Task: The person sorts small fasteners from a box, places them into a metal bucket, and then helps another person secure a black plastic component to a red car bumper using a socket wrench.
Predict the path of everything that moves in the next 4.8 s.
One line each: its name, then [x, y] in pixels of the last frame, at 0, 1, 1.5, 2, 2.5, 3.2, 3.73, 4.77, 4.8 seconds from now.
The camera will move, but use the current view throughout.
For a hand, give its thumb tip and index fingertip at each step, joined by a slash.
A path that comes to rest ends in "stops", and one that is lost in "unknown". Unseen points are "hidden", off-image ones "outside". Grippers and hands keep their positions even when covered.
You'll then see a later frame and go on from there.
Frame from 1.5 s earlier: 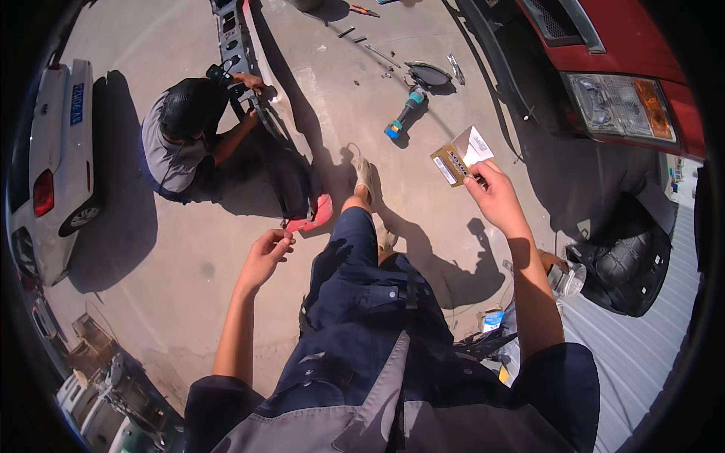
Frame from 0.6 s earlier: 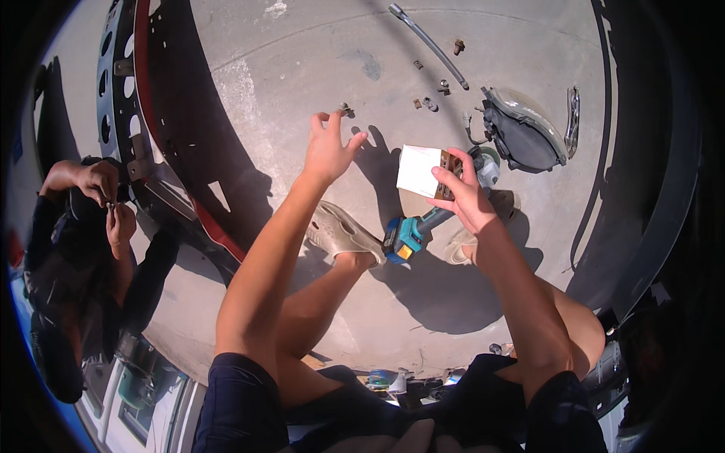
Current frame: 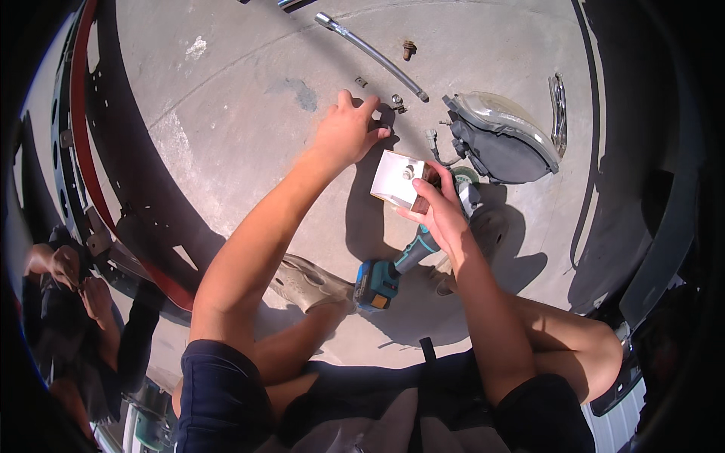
small open cardboard box: [404, 182] [410, 170] [420, 171] [427, 174] [426, 166] [436, 196] [440, 193] [417, 86] [417, 89]
large rusty bolt: [409, 49] [409, 49] [409, 49] [409, 49] [409, 49] [409, 49] [437, 52] hidden hidden
dark bolt with nut: hidden hidden hidden hidden hidden [294, 38] [294, 38] [381, 24] [395, 41]
left hand: [382, 132]/[374, 106] [374, 132]/[373, 119] [371, 91]/[373, 88] [416, 114]/[398, 105] [387, 102]/[375, 82] [459, 126]/[454, 111] [442, 64]/[445, 58] [354, 45]/[348, 31] [383, 63]/[379, 43]
right hand: [416, 179]/[424, 160] [419, 171]/[431, 154] [433, 172]/[443, 154] [442, 179]/[450, 158] [444, 169]/[450, 149] [453, 201]/[457, 173] [461, 201]/[461, 170] [441, 104]/[437, 82] [445, 98]/[440, 77]

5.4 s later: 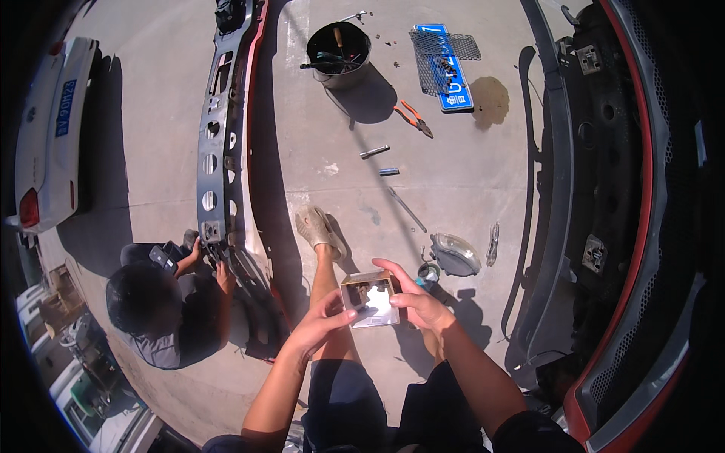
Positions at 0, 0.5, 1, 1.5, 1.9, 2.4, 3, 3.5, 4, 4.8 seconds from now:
small open cardboard box: [370, 299] [410, 168] [475, 125] [468, 109] [461, 99] [462, 94] [457, 111] stops
black plastic mesh grille pieces: [439, 59] [439, 59] [439, 59] [439, 59] [439, 59] [439, 59] [439, 59] [439, 59] [441, 63] [436, 28]
left hand: [355, 311]/[357, 291] [377, 160]/[382, 159] [423, 103]/[412, 102] [443, 88]/[455, 80] [446, 85]/[453, 89] [464, 92]/[469, 88] [436, 94]/[441, 93] [459, 86]/[456, 80] [417, 56]/[408, 56] [419, 26]/[422, 27]
right hand: [393, 300]/[376, 263] [439, 169]/[421, 147] [487, 125]/[480, 124] [477, 111]/[475, 111] [472, 99]/[467, 102] [470, 98]/[464, 95] [468, 112]/[464, 109] [470, 110]/[465, 107] [471, 117]/[465, 112] [474, 113]/[466, 108]

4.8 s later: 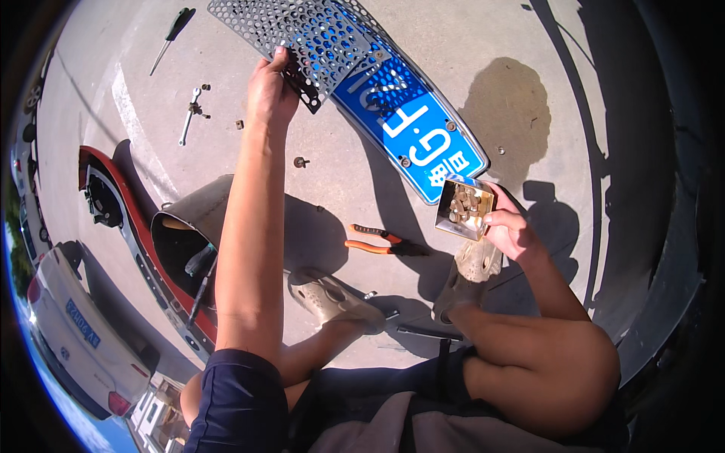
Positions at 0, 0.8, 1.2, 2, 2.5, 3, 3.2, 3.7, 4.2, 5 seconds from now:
small open cardboard box: [466, 210] [465, 205] [463, 203] [450, 177] [458, 180] [452, 182] [451, 181] [419, 183] [370, 171] [392, 171]
black plastic mesh grille pieces: [304, 40] [298, 23] stops
left hand: [280, 48]/[289, 44] [339, 73]/[337, 62] [371, 94]/[385, 86] [388, 114]/[399, 106] [441, 174]/[443, 161] [393, 136]/[379, 131] [394, 137]/[386, 133] [311, 161]/[301, 152] [274, 121]/[240, 135] [278, 113]/[273, 108]
right hand: [492, 219]/[471, 182] [489, 214]/[473, 175] [488, 210]/[470, 174] [474, 184]/[462, 155] [469, 181]/[459, 155] [477, 189]/[463, 159] [474, 188]/[462, 160] [443, 184]/[430, 155] [389, 169]/[380, 143] [413, 167]/[399, 140]

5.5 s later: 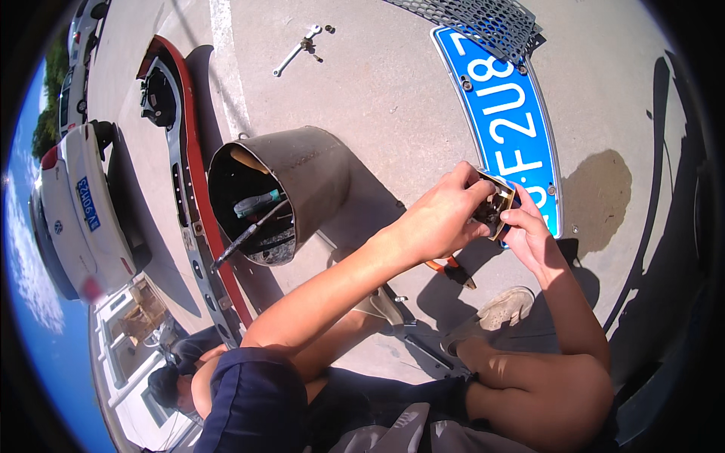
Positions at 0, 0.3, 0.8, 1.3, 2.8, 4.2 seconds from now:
small open cardboard box: [494, 206] [495, 205] [442, 190] [414, 194] [413, 175] [247, 415]
small silver wrench: [297, 51] [297, 51] [302, 36] [308, 19] [293, 47] [293, 47]
left hand: [489, 225]/[491, 195] [317, 78]/[306, 72] [331, 38]/[328, 25] [326, 20]/[322, 15] [405, 192]/[427, 178] [261, 431]/[257, 403]
right hand: [508, 213]/[499, 179] [526, 214]/[512, 173] [477, 214]/[476, 168] [446, 220]/[450, 173] [438, 212]/[449, 184] outside

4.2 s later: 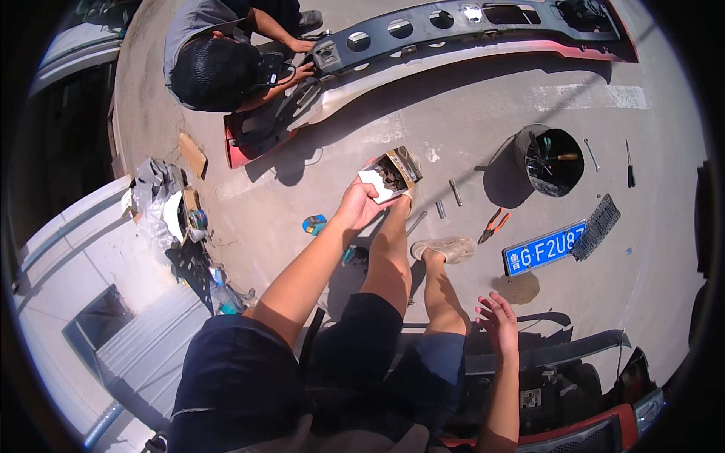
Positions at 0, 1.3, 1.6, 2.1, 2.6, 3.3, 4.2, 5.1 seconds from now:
small open cardboard box: [391, 173] [353, 154] stops
left hand: [377, 194]/[381, 162] [347, 170]/[347, 165] [327, 192]/[332, 189] [284, 151]/[297, 151] [336, 127]/[349, 128] outside outside [521, 10]/[522, 14]
right hand: [495, 305]/[491, 295] [411, 244]/[408, 245] [418, 260]/[415, 257] [604, 322]/[595, 318] unknown

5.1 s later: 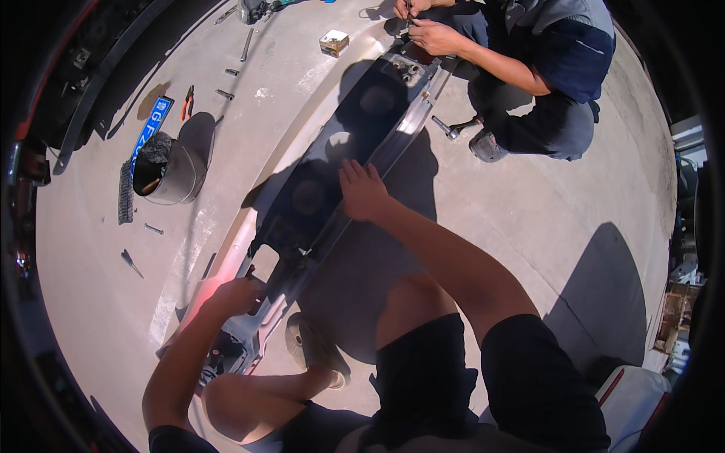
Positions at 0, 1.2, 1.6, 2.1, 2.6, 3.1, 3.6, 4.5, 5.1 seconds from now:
left hand: [258, 295]/[259, 293] [286, 289]/[283, 289] [290, 292]/[286, 297] [305, 275]/[296, 271] [298, 282]/[289, 278] [292, 284]/[287, 273] [286, 288]/[284, 279] [315, 318]/[315, 316] [321, 325]/[321, 324]
right hand: [350, 198]/[343, 170] [385, 198]/[363, 168] [380, 178]/[364, 149] [379, 177]/[367, 148] [363, 190]/[355, 162] [354, 197]/[353, 163] [354, 186]/[353, 177] [359, 199]/[357, 165] [359, 198]/[358, 165]

